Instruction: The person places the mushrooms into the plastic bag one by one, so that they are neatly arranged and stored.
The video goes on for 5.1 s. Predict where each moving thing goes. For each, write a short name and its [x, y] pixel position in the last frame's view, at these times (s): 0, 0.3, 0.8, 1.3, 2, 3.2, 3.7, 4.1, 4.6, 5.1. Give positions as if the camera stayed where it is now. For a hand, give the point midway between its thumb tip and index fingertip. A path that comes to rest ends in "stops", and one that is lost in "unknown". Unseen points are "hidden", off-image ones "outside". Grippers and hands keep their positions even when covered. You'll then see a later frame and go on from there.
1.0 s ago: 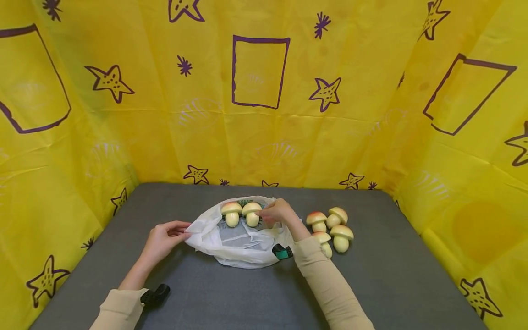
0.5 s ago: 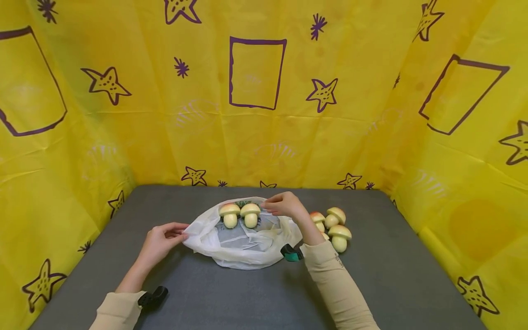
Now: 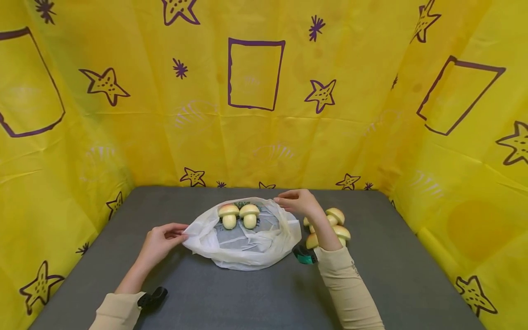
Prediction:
right hand: [274, 200] [284, 199] [303, 201] [320, 208] [338, 221] [349, 244] [345, 245] [341, 244] stops

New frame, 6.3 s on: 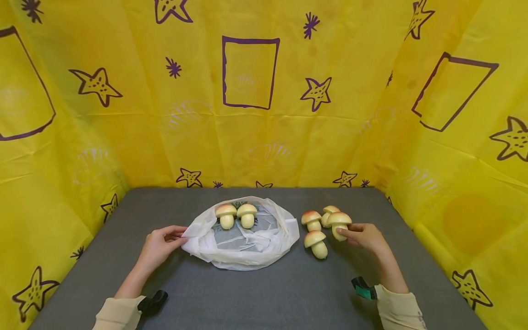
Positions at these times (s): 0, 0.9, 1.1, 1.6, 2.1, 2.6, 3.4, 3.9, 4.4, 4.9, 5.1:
cream toy mushroom: [339, 225] [325, 216] [322, 215] [308, 210] [293, 209] [283, 208] [270, 207] [267, 208] [267, 210] stops
right hand: [340, 232] [326, 222] [322, 220] [308, 215] [293, 214] [282, 215] [269, 211] [265, 211] [267, 215] stops

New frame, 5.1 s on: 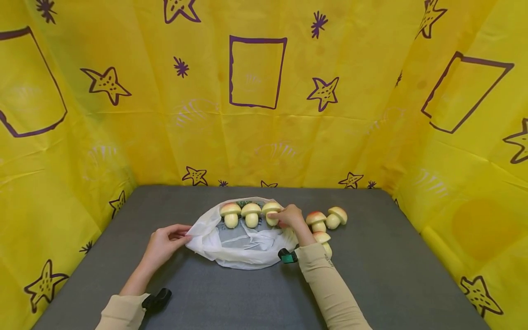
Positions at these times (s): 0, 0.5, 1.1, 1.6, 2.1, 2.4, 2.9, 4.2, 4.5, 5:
right hand: [271, 219] [271, 221] [274, 218] [280, 213] [293, 210] [300, 211] [306, 215] [327, 234] [329, 239] [328, 245]

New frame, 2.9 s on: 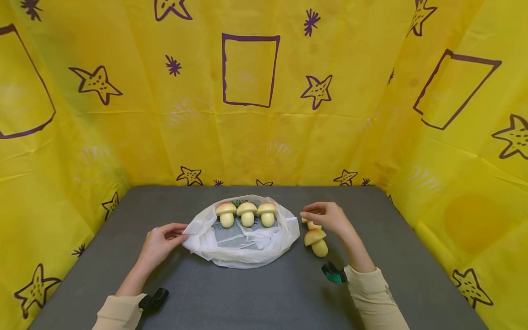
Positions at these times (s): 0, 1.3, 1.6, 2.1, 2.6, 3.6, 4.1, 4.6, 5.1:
right hand: [301, 213] [322, 232] [325, 237] [324, 243] [321, 246] [317, 250] [317, 248] [317, 247] [314, 244]

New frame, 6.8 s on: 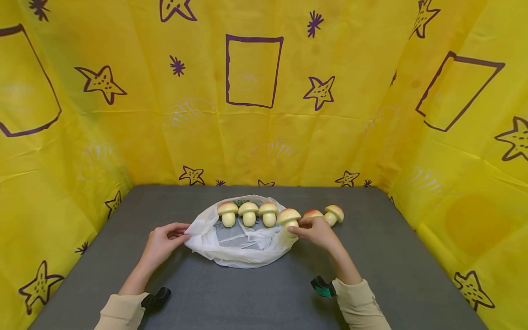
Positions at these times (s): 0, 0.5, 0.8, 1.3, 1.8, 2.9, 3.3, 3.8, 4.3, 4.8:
cream toy mushroom: [290, 222] [277, 220] [269, 220] [255, 219] [243, 220] [228, 225] [225, 229] [222, 233] stops
right hand: [288, 230] [276, 227] [268, 227] [254, 225] [240, 228] [224, 234] [221, 238] [219, 242] stops

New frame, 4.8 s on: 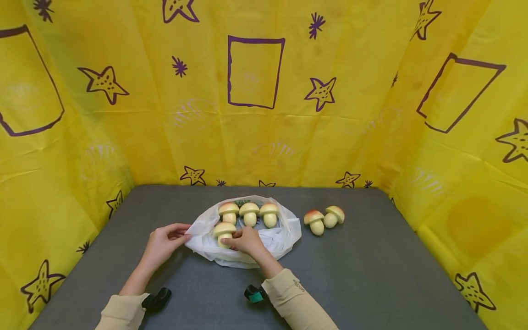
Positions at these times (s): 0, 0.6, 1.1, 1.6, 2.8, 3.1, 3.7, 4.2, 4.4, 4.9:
right hand: [222, 246] [223, 246] [227, 240] [232, 234] [280, 214] [293, 212] [315, 209] [326, 211] [329, 214] [334, 220]

